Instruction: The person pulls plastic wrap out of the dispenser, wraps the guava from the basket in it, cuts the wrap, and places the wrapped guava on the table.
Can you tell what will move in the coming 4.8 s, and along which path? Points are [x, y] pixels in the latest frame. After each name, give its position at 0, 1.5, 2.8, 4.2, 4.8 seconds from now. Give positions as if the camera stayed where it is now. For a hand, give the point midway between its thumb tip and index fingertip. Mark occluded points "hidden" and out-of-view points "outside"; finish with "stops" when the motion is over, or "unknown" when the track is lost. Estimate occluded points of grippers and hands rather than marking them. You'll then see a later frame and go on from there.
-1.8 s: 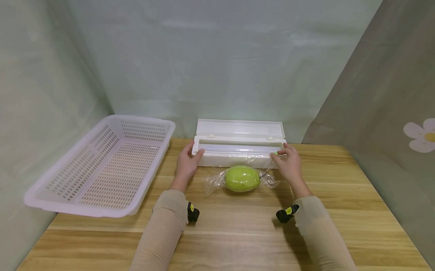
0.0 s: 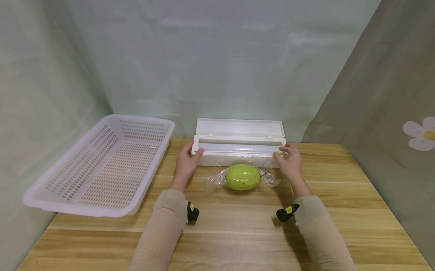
left hand: [190, 145] [189, 143] [196, 154] [196, 166] [195, 173]
right hand: [271, 153] [269, 155] [271, 159] [276, 170] [275, 181]

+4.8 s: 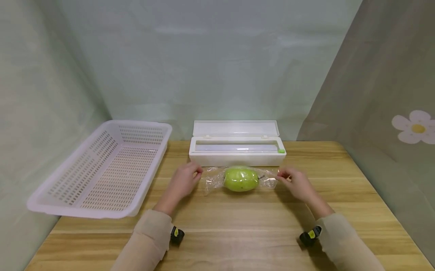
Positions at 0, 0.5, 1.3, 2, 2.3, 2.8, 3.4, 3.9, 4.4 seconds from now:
left hand: [194, 174] [197, 176] [231, 169] [240, 178] [241, 180] stops
right hand: [270, 178] [269, 184] [266, 171] [259, 180] [256, 178] [255, 184] [258, 194] [253, 185] [253, 176]

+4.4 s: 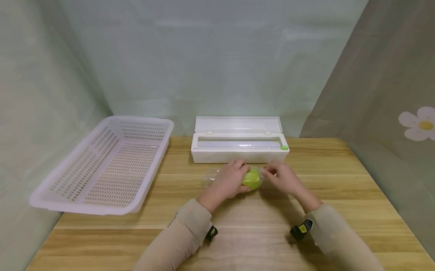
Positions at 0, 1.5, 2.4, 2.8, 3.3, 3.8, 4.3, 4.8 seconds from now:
left hand: [244, 179] [243, 179] [244, 179] [244, 179] [242, 176] [231, 177] [220, 180] [216, 183]
right hand: [256, 174] [254, 178] [256, 178] [257, 177] [243, 170] [238, 175] unknown

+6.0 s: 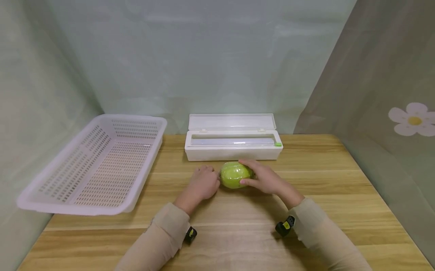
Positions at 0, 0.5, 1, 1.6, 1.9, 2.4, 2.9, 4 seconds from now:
left hand: [210, 179] [209, 182] [210, 179] [210, 181] [209, 180] [209, 182] [205, 174] [213, 169]

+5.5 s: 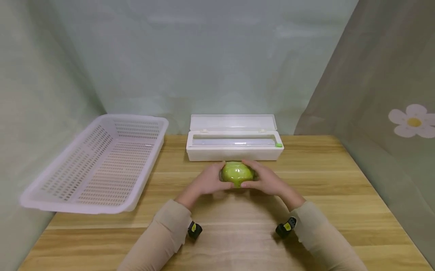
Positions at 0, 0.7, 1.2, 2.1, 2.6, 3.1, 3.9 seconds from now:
left hand: [223, 172] [223, 179] [223, 180] [226, 182] stops
right hand: [234, 173] [252, 184] [248, 186] [228, 181] [231, 179] [238, 181] [235, 182]

